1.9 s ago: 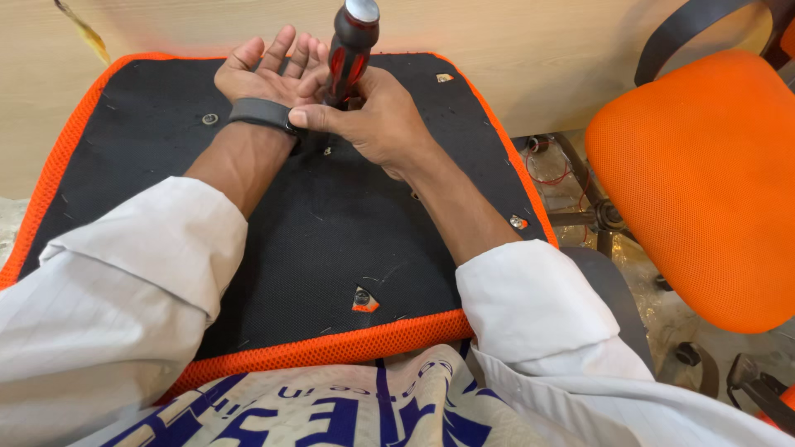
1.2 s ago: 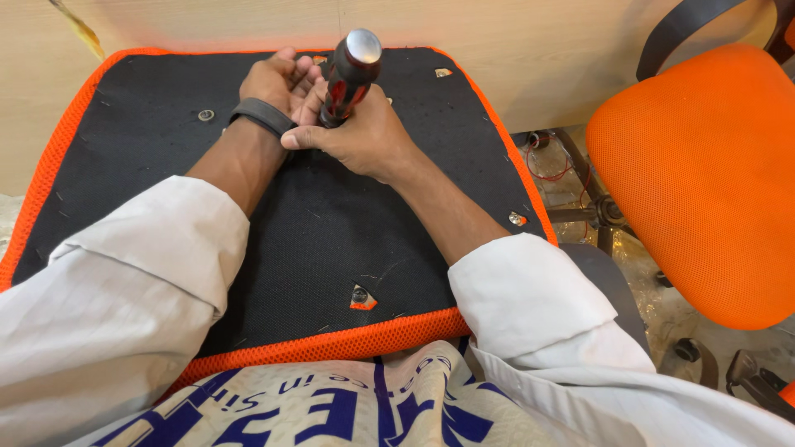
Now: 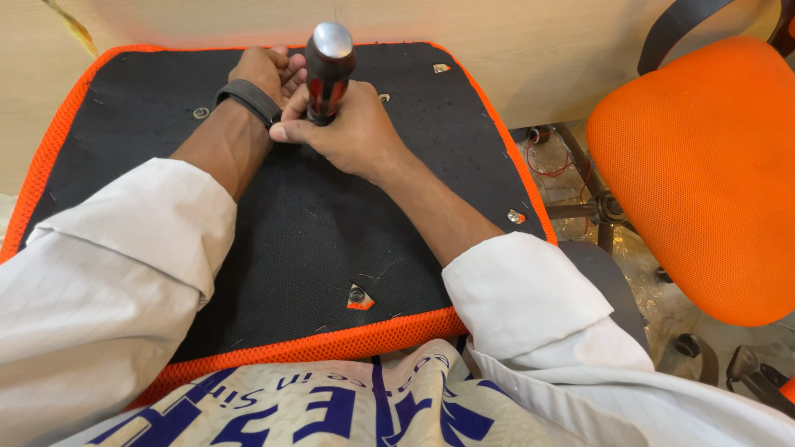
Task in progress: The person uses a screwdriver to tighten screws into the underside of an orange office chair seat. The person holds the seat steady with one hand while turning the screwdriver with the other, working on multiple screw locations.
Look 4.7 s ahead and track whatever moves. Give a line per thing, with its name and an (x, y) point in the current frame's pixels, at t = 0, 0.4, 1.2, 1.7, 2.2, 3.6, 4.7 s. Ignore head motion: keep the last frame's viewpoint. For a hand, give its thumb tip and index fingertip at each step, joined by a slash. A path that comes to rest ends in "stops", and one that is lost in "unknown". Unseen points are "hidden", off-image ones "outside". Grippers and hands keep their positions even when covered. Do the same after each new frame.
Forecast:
red and black screwdriver: (324, 97) (354, 56) (337, 35) (345, 39) (353, 46) (356, 46) (339, 36)
left hand: (277, 53)/(287, 46) (325, 128)/(335, 111) (328, 126)/(327, 111) (327, 122)/(329, 104) (330, 126)/(332, 111) (328, 124)/(323, 108) (324, 118)/(325, 109)
right hand: (276, 133)/(290, 128) (305, 74)/(337, 97) (329, 49)/(342, 14) (330, 59)/(328, 42) (318, 79)/(330, 36) (323, 77)/(345, 66) (318, 71)/(333, 57)

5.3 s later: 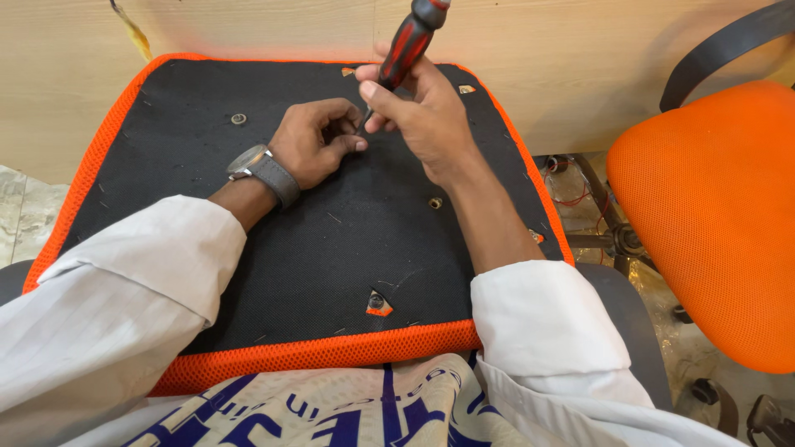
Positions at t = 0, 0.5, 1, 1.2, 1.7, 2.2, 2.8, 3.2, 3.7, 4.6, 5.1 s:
right hand: (369, 85)/(377, 51) (365, 92)/(381, 47) (367, 89)/(365, 80) (374, 86)/(383, 81) (376, 90)/(380, 59) (374, 87)/(384, 55) (356, 94)/(373, 78) (370, 89)/(380, 55) (366, 85)/(370, 50) (365, 79)/(378, 49) (362, 81)/(371, 50)

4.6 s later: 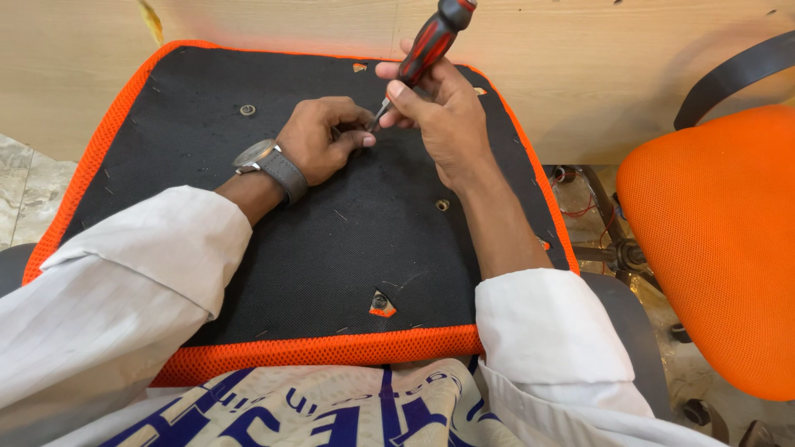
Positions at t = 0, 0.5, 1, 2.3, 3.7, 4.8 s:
right hand: (388, 78)/(402, 47) (386, 79)/(395, 48) (383, 84)/(393, 51) (373, 88)/(392, 83) (381, 91)/(401, 65) (382, 95)/(398, 71)

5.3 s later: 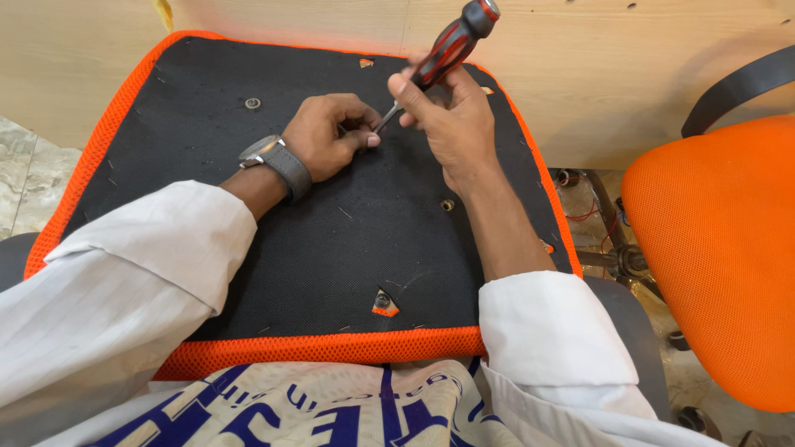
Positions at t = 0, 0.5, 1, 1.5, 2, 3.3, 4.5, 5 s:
right hand: (395, 81)/(409, 59) (391, 83)/(404, 61) (393, 79)/(398, 77) (394, 83)/(397, 78) (391, 84)/(398, 71) (384, 94)/(401, 81) (400, 82)/(419, 46) (403, 80)/(412, 41)

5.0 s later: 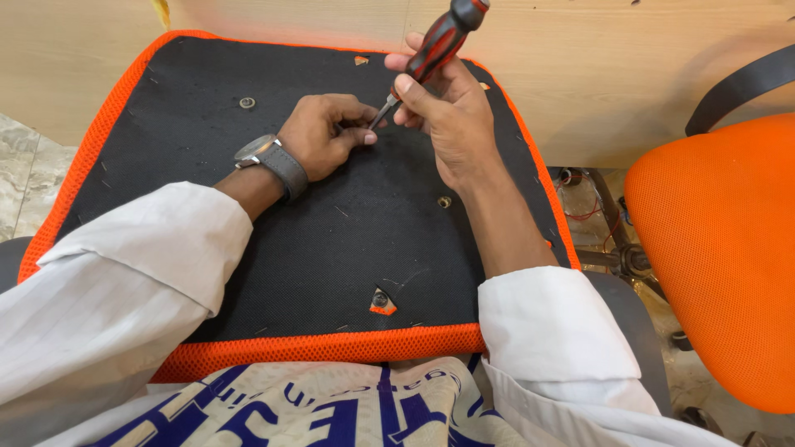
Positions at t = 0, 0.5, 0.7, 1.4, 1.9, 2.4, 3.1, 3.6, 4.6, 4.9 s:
red and black screwdriver: (422, 63) (422, 67) (412, 66) (428, 72) (428, 74) (432, 80) (431, 71) (433, 73) (433, 76) (424, 66)
right hand: (400, 79)/(410, 40) (384, 82)/(396, 58) (383, 89)/(398, 67) (388, 88)/(408, 82) (384, 92)/(407, 92) (382, 96)/(400, 92) (394, 78)/(408, 64) (388, 87)/(411, 79) (393, 86)/(411, 81) (385, 83)/(404, 71)

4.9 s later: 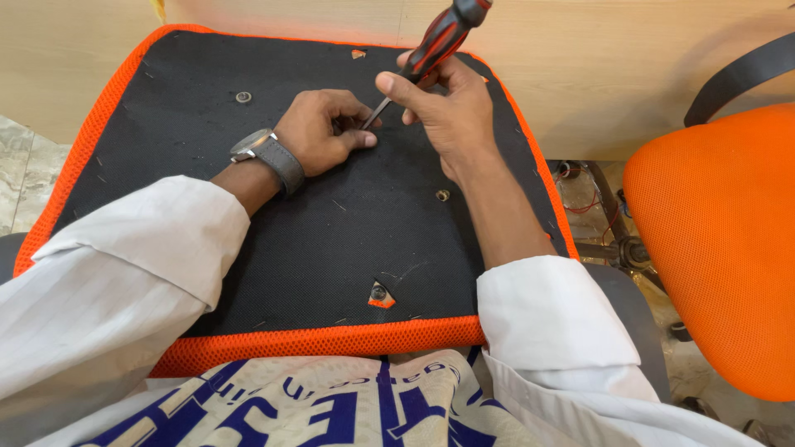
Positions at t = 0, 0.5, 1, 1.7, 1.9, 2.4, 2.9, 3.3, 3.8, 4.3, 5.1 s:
red and black screwdriver: (421, 61) (439, 63) (444, 97) (410, 74) (503, 89) (522, 69) (553, 14) (590, 70) (392, 29) (383, 40) (365, 39)
orange chair seat with black underside: (317, 190) (317, 190) (318, 198) (331, 218) (327, 216) (318, 206) (334, 196) (438, 220) (465, 226) (445, 225) (445, 225)
left hand: (371, 139)/(372, 126) (361, 155)/(350, 124) (251, 107)/(202, 65) (255, 112)/(140, 51) (252, 112)/(145, 62) (262, 116)/(174, 74) (293, 100)/(217, 67) (328, 141)/(269, 120) (349, 149)/(295, 127) (340, 132)/(345, 121) (341, 142)/(338, 124)
right hand: (383, 79)/(402, 67) (393, 46)/(416, 84) (422, 117)/(440, 112) (391, 96)/(411, 84) (481, 100)/(506, 91) (493, 91)/(503, 75) (534, 49)/(572, 32) (591, 97)/(620, 85) (353, 2)/(368, 24) (347, 17)/(370, 45) (338, 58)/(346, 34)

